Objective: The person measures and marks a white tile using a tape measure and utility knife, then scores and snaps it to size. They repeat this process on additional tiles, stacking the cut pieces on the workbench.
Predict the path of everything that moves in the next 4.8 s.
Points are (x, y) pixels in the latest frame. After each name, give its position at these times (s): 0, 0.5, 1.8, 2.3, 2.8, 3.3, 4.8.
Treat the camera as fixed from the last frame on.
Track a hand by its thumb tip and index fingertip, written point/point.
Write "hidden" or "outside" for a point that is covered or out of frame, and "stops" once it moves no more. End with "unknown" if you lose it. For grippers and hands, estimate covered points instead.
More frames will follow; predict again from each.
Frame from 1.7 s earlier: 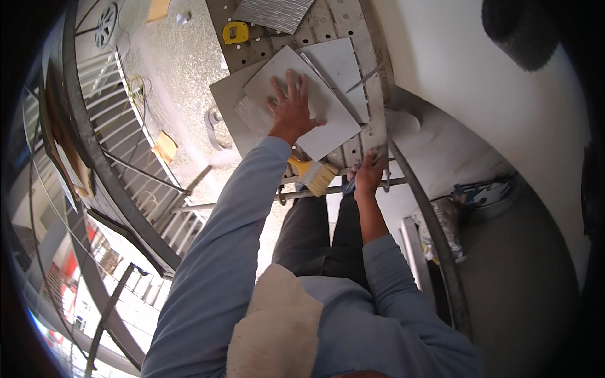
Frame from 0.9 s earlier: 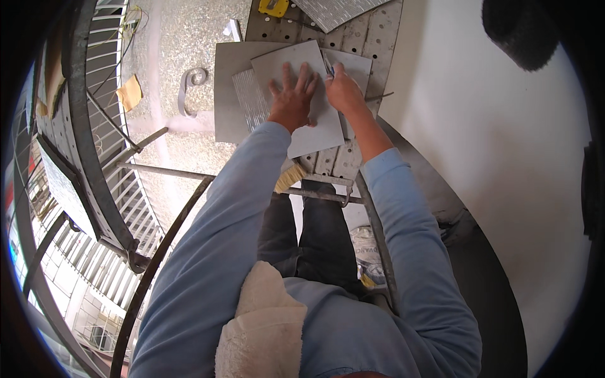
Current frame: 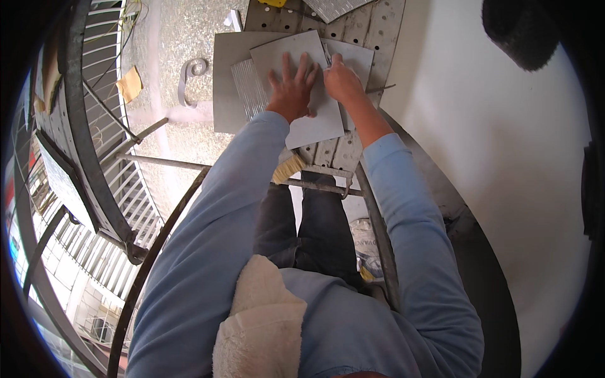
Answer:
blue utility knife: (329, 60) (331, 73) (330, 57) (328, 61) (330, 71) (345, 122) (328, 56)
right hand: (326, 70)/(335, 63) (330, 86)/(338, 76) (327, 66)/(336, 59) (325, 72)/(334, 64) (327, 82)/(336, 72) (343, 130)/(349, 120) (327, 64)/(336, 60)

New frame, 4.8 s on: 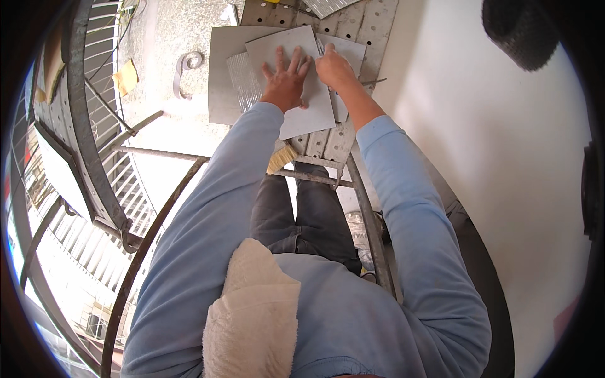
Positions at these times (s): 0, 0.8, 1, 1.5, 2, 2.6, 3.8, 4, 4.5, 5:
plain light grey tile: (292, 81) (292, 81) (292, 81) (292, 81) (292, 81) (303, 79) (360, 155) (357, 154) (356, 153) (348, 155)
tile with ribbed silver backing: (244, 78) (244, 78) (244, 78) (244, 78) (244, 78) (244, 78) (275, 63) (277, 76) stops
blue utility knife: (321, 50) (373, 81) (336, 64) (344, 65) (348, 109) (348, 102) (363, 200) (364, 197) (365, 195) (358, 197)
left hand: (302, 105)/(310, 58) (302, 103)/(309, 57) (301, 105)/(308, 58) (302, 105)/(308, 58) (305, 106)/(311, 58) (313, 108)/(291, 59) (263, 87)/(263, 83) (275, 101)/(274, 99) (310, 94)/(309, 77) (318, 77)/(322, 45)
right hand: (320, 58)/(329, 54) (363, 78)/(366, 76) (332, 71)/(337, 66) (343, 66)/(350, 62) (333, 108)/(346, 107) (334, 104)/(342, 106) (352, 195)/(357, 193) (353, 191)/(357, 190) (354, 189)/(359, 191) (347, 192)/(352, 192)

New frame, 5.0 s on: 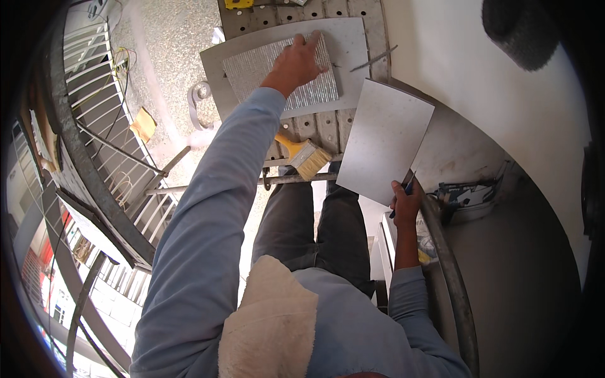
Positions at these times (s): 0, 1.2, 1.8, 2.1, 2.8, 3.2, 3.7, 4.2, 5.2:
plain light grey tile: (385, 141) (387, 149) (387, 148) (387, 148) (382, 123) (289, 90) (301, 99) (295, 95) (298, 81)
tile with ribbed silver backing: (282, 76) (280, 76) (280, 75) (280, 75) (285, 75) (272, 107) stops
blue utility knife: (407, 184) (405, 193) (405, 192) (406, 192) (414, 169) (341, 131) (346, 129) (360, 101) (354, 81)
left hand: (326, 66)/(316, 33) (327, 99)/(319, 62) (328, 100)/(319, 63) (325, 102)/(319, 65) (329, 84)/(309, 55) (241, 57)/(241, 52) (255, 82)/(236, 71) (242, 59)/(236, 60) (240, 58)/(232, 63)
right hand: (394, 182)/(400, 180) (393, 189)/(398, 190) (393, 188)/(398, 190) (393, 188)/(398, 190) (397, 165)/(402, 167) (331, 135)/(342, 136) (336, 133)/(346, 131) (346, 111)/(351, 106) (344, 85)/(350, 74)

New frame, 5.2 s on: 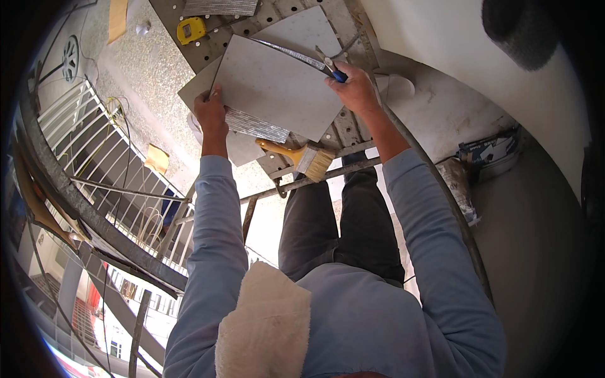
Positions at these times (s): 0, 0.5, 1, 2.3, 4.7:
tile with ribbed silver backing: (265, 113) (265, 113) (265, 113) (265, 113) (253, 124)
blue utility knife: (336, 72) (334, 71) (333, 71) (336, 71) (350, 95)
left hand: (217, 84)/(213, 89) (238, 86)/(211, 78) (249, 81)/(218, 69) (248, 81)/(214, 72) (255, 117)/(230, 103)
right hand: (327, 80)/(330, 65) (327, 79)/(329, 67) (328, 78)/(330, 65) (328, 79)/(335, 69) (338, 99)/(350, 100)

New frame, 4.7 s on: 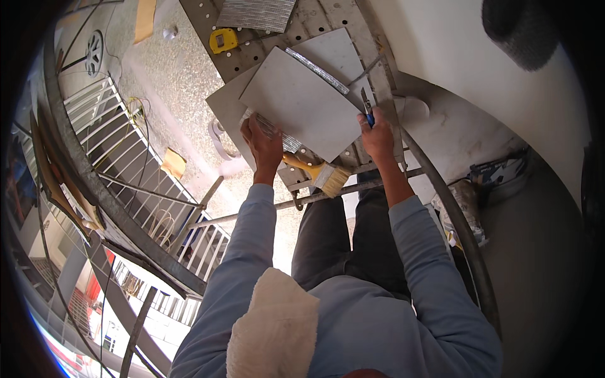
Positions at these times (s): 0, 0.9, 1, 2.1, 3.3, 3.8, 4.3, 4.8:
tile with ribbed silver backing: (278, 133) (268, 127) stops
blue utility knife: (369, 112) (365, 111) (366, 112) (372, 109) (323, 66) (320, 61) (355, 93) (317, 56)
left hand: (279, 127)/(255, 111) (286, 125)/(250, 106) (285, 124)/(250, 106) (294, 121)/(251, 101) (325, 100)/(298, 66) (322, 93)/(300, 62) (312, 86)/(302, 61) (312, 86)/(303, 61)
right hand: (358, 116)/(369, 117) (354, 114)/(364, 119) (354, 114)/(364, 119) (355, 109)/(363, 114) (324, 76)/(331, 70) (320, 67)/(326, 60) (357, 101)/(362, 94) (317, 61)/(323, 54)

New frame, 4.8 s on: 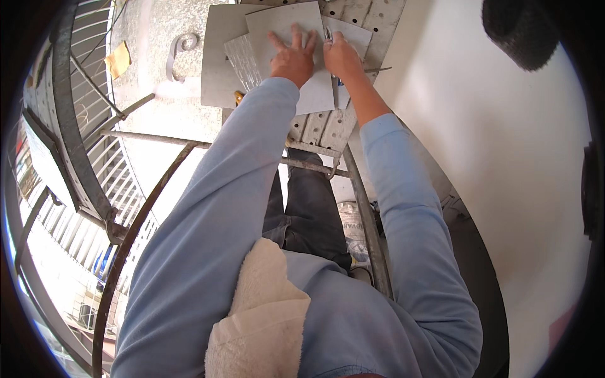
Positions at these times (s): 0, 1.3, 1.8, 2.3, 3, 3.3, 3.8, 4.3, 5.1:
blue utility knife: (329, 38) (330, 55) (339, 63) (327, 38) (340, 82) (326, 37) (325, 36) (334, 91) (323, 35)
left hand: (304, 56)/(314, 33) (304, 56)/(313, 33) (305, 69)/(311, 30) (304, 68)/(312, 32) (300, 58)/(313, 31) (304, 69)/(311, 32) (303, 68)/(310, 31) (302, 63)/(311, 32) (303, 71)/(310, 34)
right hand: (327, 42)/(334, 40) (329, 61)/(334, 58) (337, 72)/(344, 71) (324, 43)/(330, 40) (336, 88)/(342, 85) (325, 39)/(331, 37) (322, 41)/(328, 38) (333, 95)/(338, 92) (322, 37)/(328, 37)

